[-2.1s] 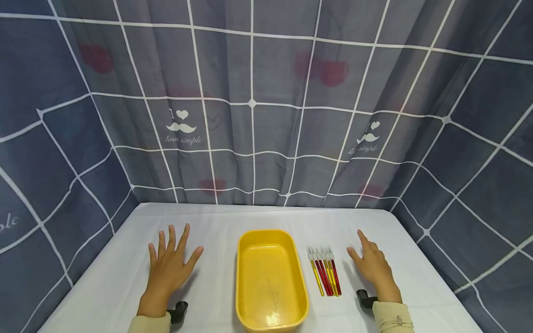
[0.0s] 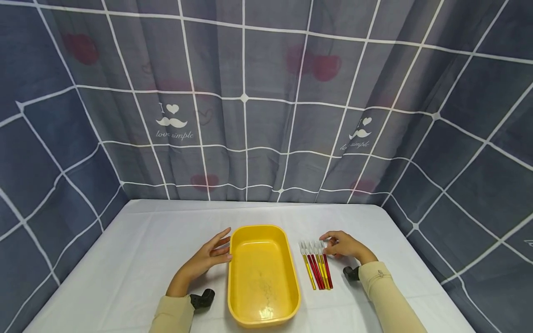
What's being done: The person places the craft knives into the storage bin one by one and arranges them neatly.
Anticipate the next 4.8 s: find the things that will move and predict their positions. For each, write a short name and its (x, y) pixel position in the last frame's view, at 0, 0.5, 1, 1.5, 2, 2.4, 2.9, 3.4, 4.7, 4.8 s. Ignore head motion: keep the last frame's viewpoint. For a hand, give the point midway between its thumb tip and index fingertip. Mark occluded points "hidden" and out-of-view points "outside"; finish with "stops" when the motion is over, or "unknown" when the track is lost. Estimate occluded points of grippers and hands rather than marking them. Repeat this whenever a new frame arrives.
red craft knife with clear cap: (327, 266) (327, 266) (329, 264) (332, 263) (328, 260) (319, 255) (308, 256) (298, 255) (272, 254) (271, 255)
right hand: (322, 251) (321, 250) (324, 246) (325, 243) (320, 239) (313, 236) (302, 235) (292, 236) (265, 234) (264, 236)

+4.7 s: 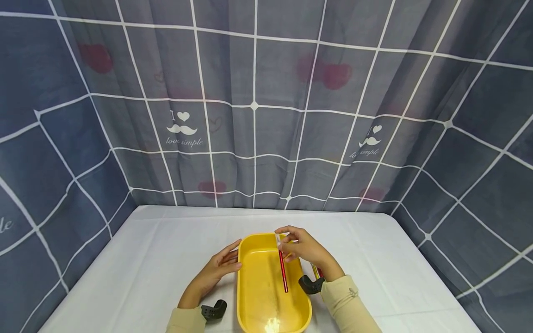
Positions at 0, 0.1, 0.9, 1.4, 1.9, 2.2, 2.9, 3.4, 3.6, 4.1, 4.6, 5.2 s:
red craft knife with clear cap: (281, 263) (281, 264) (264, 268) (257, 269) (253, 273) (251, 276) (248, 284) stops
right hand: (274, 242) (273, 243) (258, 248) (251, 251) (247, 255) (247, 258) (242, 267) (243, 268) (244, 264) (247, 255) (255, 250) (277, 244)

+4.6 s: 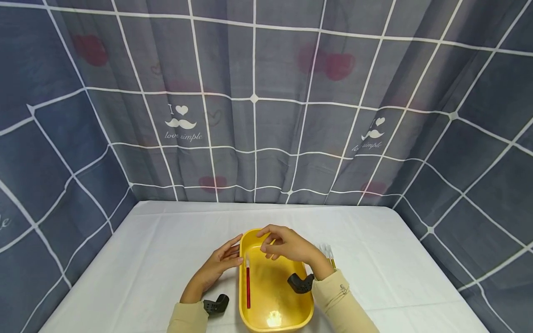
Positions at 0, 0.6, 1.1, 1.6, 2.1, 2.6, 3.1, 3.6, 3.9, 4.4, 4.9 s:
right hand: (256, 246) (279, 240) (297, 237) (313, 231) (324, 228) (326, 230) (326, 235) (327, 241) (329, 245) (330, 251) (329, 253)

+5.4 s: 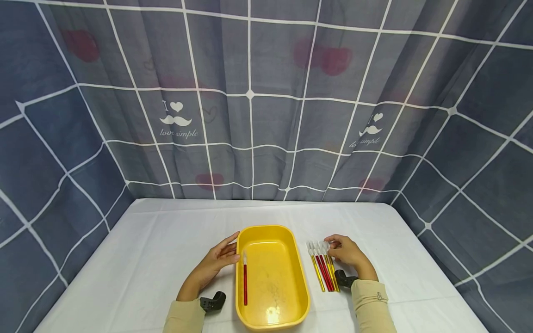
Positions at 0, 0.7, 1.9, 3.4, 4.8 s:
gold craft knife with clear cap: (332, 268) (335, 265) (319, 258) (299, 260) (273, 263)
right hand: (326, 251) (329, 246) (311, 235) (290, 238) (265, 244)

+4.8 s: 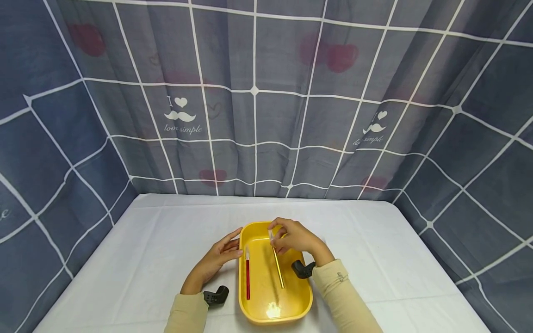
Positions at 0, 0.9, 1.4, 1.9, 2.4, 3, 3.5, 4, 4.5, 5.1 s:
gold craft knife with clear cap: (277, 259) (266, 262) (261, 263) (256, 265) (254, 270) stops
right hand: (268, 240) (257, 244) (252, 246) (248, 248) (247, 253) (246, 255) (247, 249) (245, 242) (253, 235) (274, 230)

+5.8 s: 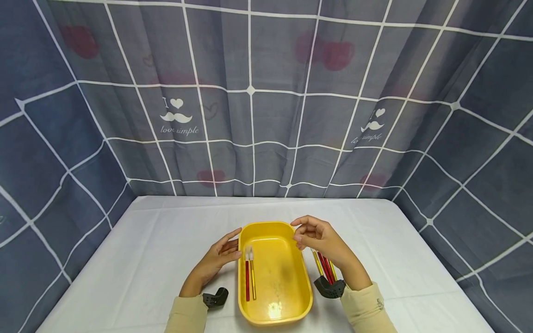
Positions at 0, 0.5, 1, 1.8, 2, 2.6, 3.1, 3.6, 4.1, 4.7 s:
gold craft knife with clear cap: (331, 266) (331, 266) (331, 266) (331, 266) (331, 266) (331, 266) (332, 262) (335, 261) (333, 263) (319, 259)
right hand: (293, 235) (311, 233) (321, 232) (325, 241) (324, 243) (324, 246) (325, 246) (326, 242) (321, 238) (310, 237)

